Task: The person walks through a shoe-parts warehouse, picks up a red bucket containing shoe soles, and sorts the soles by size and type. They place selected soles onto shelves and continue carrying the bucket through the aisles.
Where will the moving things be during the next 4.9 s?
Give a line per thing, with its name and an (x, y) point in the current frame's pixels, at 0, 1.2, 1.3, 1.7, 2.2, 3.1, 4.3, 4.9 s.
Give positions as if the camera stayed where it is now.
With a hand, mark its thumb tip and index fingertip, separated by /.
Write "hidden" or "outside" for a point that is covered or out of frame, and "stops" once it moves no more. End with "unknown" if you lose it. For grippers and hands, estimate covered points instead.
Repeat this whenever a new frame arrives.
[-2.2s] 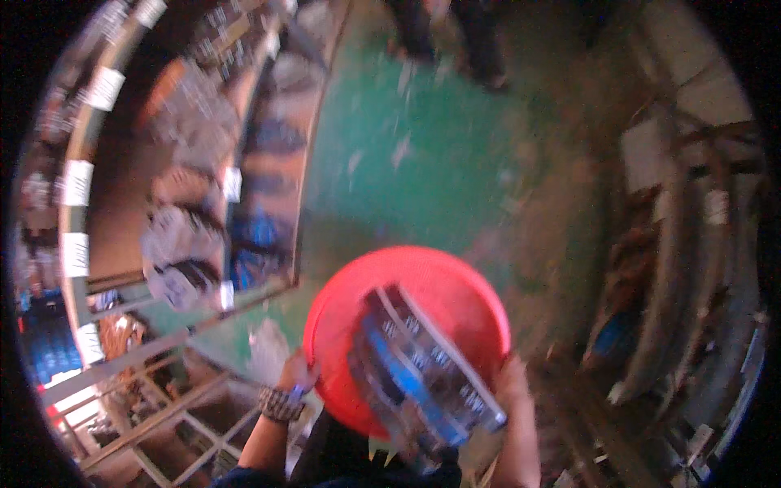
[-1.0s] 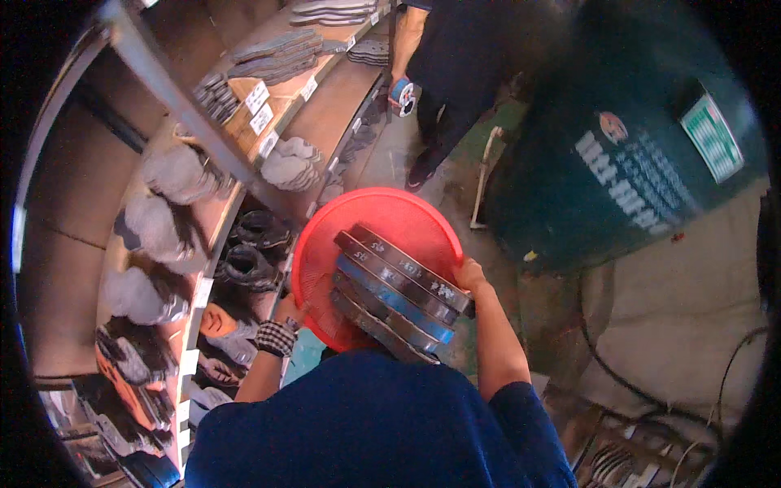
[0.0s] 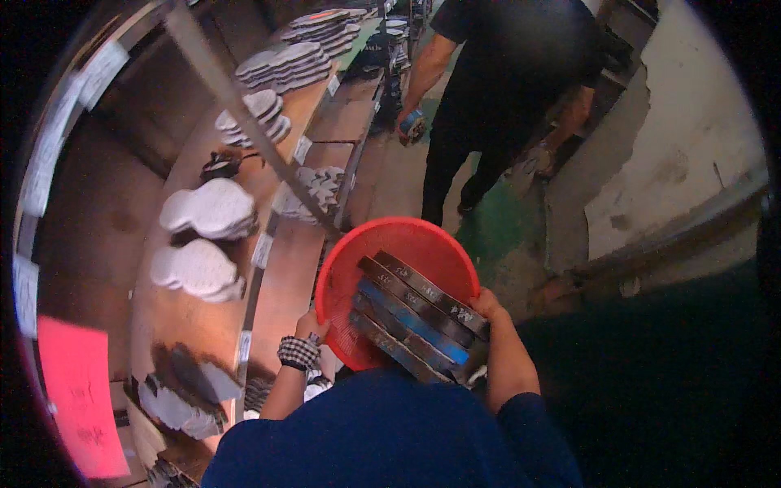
red plastic basket: (397, 295) (458, 210) (463, 193) (466, 129) (473, 93) (474, 48) (468, 30) (467, 29)
gray sole-shaped die: (395, 353) (478, 269) (484, 247) (479, 167) (490, 119) (485, 59) (479, 36) (481, 34)
dark gray sole-shaped die: (404, 339) (481, 251) (486, 230) (483, 156) (490, 111) (486, 55) (479, 34) (479, 33)
blue sole-shaped die: (412, 322) (479, 236) (486, 218) (484, 150) (489, 108) (486, 56) (479, 35) (478, 34)
black sole-shaped die: (419, 304) (481, 218) (486, 201) (485, 138) (490, 98) (486, 51) (478, 32) (476, 31)
black sole-shaped die with tan face: (432, 292) (490, 201) (495, 184) (493, 126) (495, 91) (490, 47) (480, 29) (478, 29)
left hand: (330, 316)/(324, 307) (406, 239)/(389, 230) (412, 216)/(396, 205) (418, 131)/(409, 131) (434, 92)/(426, 93) (447, 37)/(441, 40) (446, 25)/(442, 28) (450, 24)/(445, 26)
right hand: (466, 296)/(470, 290) (521, 209)/(521, 208) (520, 192)/(519, 191) (520, 142)/(520, 142) (518, 103)/(517, 105) (509, 59)/(508, 61) (496, 34)/(496, 37) (491, 33)/(491, 37)

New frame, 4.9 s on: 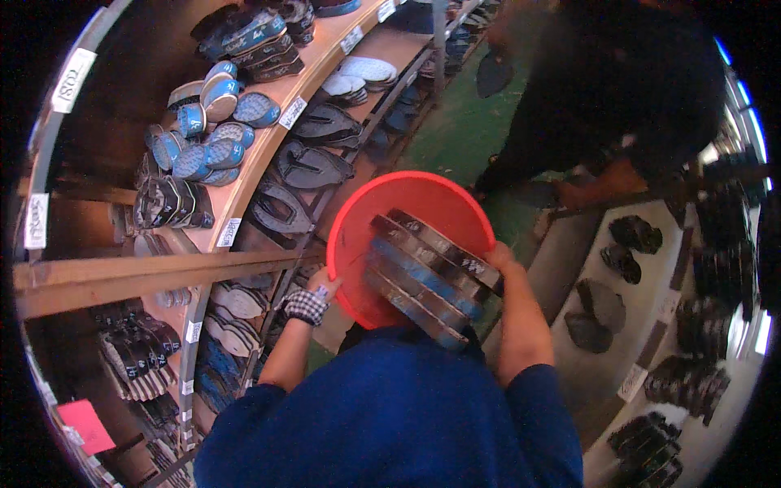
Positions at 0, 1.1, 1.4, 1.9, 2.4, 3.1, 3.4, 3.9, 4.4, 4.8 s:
red plastic basket: (411, 253) (421, 221) (439, 201) (452, 193) stops
gray sole-shaped die: (412, 312) (405, 248) (421, 227) (421, 240) (403, 206) (408, 110) hidden hidden hidden hidden
dark gray sole-shaped die: (420, 294) (413, 246) (428, 225) (436, 213) (436, 213) (436, 213) (436, 213) (436, 210) (406, 156) (382, 148)
blue sole-shaped die: (427, 278) (422, 240) (439, 218) (447, 203) stops
black sole-shaped die: (432, 261) (430, 237) (446, 214) (455, 200) stops
black sole-shaped die with tan face: (445, 248) (440, 235) (456, 214) (467, 198) (465, 191) (465, 182) (467, 184) stops
left hand: (343, 278)/(339, 267) (372, 213)/(366, 202) (392, 205)/(383, 192) (426, 231)/(413, 238) (412, 197)/(400, 201) (409, 119)/(392, 115) (420, 182)/(405, 170) (434, 212)/(422, 221) (399, 153)/(388, 156) (380, 142)/(369, 143)
right hand: (483, 252)/(486, 249) (459, 246)/(467, 251) (477, 225)/(486, 228) (462, 232)/(470, 223) (470, 220)/(477, 215) (466, 206)/(471, 198) (465, 207)/(472, 201) (467, 212)/(475, 207) (469, 214)/(477, 209) (476, 220)/(482, 212)

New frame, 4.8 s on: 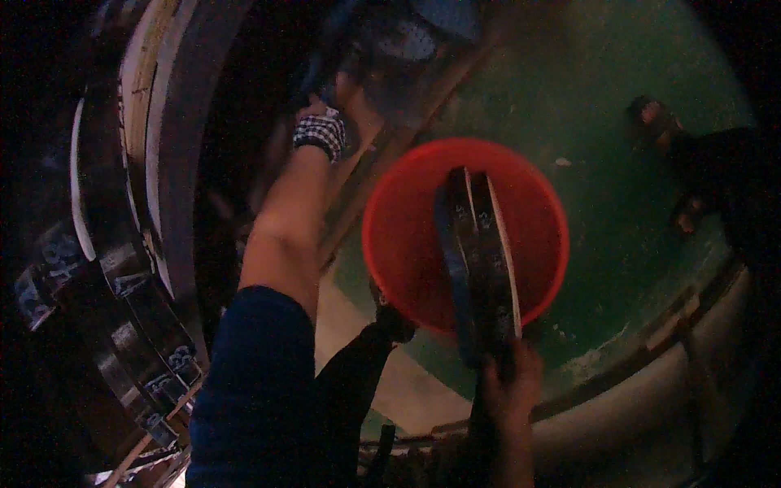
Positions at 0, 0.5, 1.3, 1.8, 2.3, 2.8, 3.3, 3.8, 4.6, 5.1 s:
blue sole-shaped die: (456, 271) (465, 247) (345, 239) (335, 102) (337, 109) (337, 109) (337, 109) hidden hidden hidden
black sole-shaped die: (477, 259) (477, 259) (477, 259) (477, 259) (483, 240) (456, 271) (298, 119) (336, 113) (336, 113) hidden
black sole-shaped die with tan face: (498, 256) (518, 250) (511, 233) (512, 238) (517, 244) (497, 246) (496, 244) (492, 247) (402, 257) (341, 112)
left hand: (330, 104)/(316, 105) (463, 260)/(464, 263) (367, 259)/(366, 240) (346, 117)/(326, 112) (487, 243)/(481, 245) (460, 263)/(459, 263) (308, 120)/(329, 126) (407, 215)/(375, 196) (391, 309)/(389, 282) (347, 96)/(326, 81)
right hand: (488, 360)/(510, 340) (485, 336)/(512, 318) (500, 306)/(527, 290) (500, 325)/(519, 304) (504, 328)/(532, 312) (488, 334)/(515, 309) (498, 331)/(512, 318) (495, 339)/(512, 319) (528, 311)/(537, 309) (511, 321)/(525, 309)

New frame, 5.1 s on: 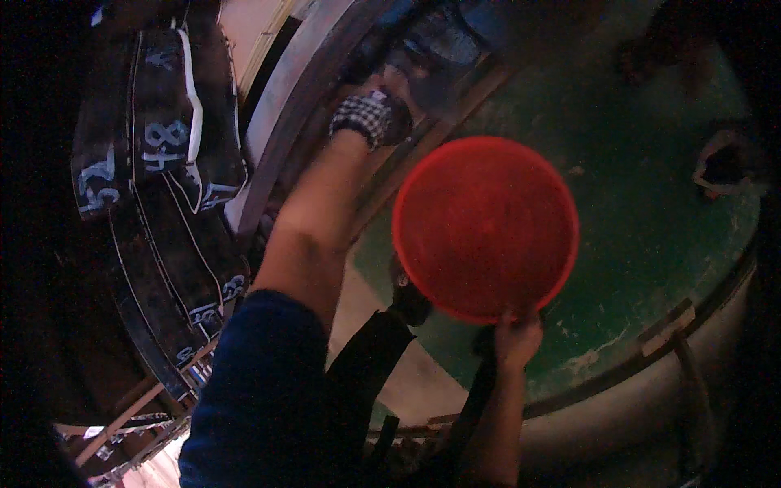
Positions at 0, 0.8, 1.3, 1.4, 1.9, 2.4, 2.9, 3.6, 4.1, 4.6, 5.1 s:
red plastic basket: (484, 229) (483, 227) (439, 283) (428, 299) (369, 359) (319, 371) (312, 418) (330, 458) (329, 448) (319, 425) (293, 428)
left hand: (386, 95)/(368, 78) (413, 271)/(410, 257) (361, 330)/(365, 313) (343, 345)/(351, 328) (286, 435)/(293, 414) (286, 436)/(290, 424) (319, 470)/(313, 458) outside (341, 483)/(355, 481) (332, 463)/(344, 460) (301, 455)/(306, 454)
right hand: (510, 307)/(524, 299) (509, 312)/(525, 305) (431, 444)/(465, 440) (383, 458)/(422, 443) (452, 459)/(467, 444) (485, 478)/(493, 469) (488, 481)/(495, 476) (477, 415)/(489, 418) (317, 377)/(321, 367) (254, 357)/(257, 357) (235, 385)/(235, 380)

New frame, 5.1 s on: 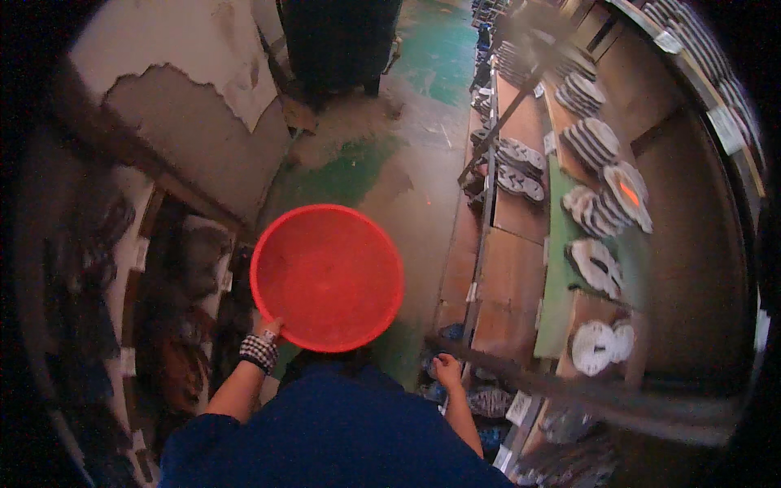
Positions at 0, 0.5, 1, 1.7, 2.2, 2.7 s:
red plastic basket: (327, 278) (400, 162) (434, 97) (448, 36) (425, 20) (428, 8)
left hand: (280, 315)/(278, 308) (348, 173)/(347, 176) (400, 107)/(400, 112) (433, 41)/(434, 45) (419, 26)/(420, 29) (419, 10)/(420, 12)
right hand: (436, 359)/(440, 355) (454, 288)/(455, 293) (469, 148)/(469, 149) (470, 55)/(473, 57) (463, 35)/(464, 38) (475, 41)/(477, 44)

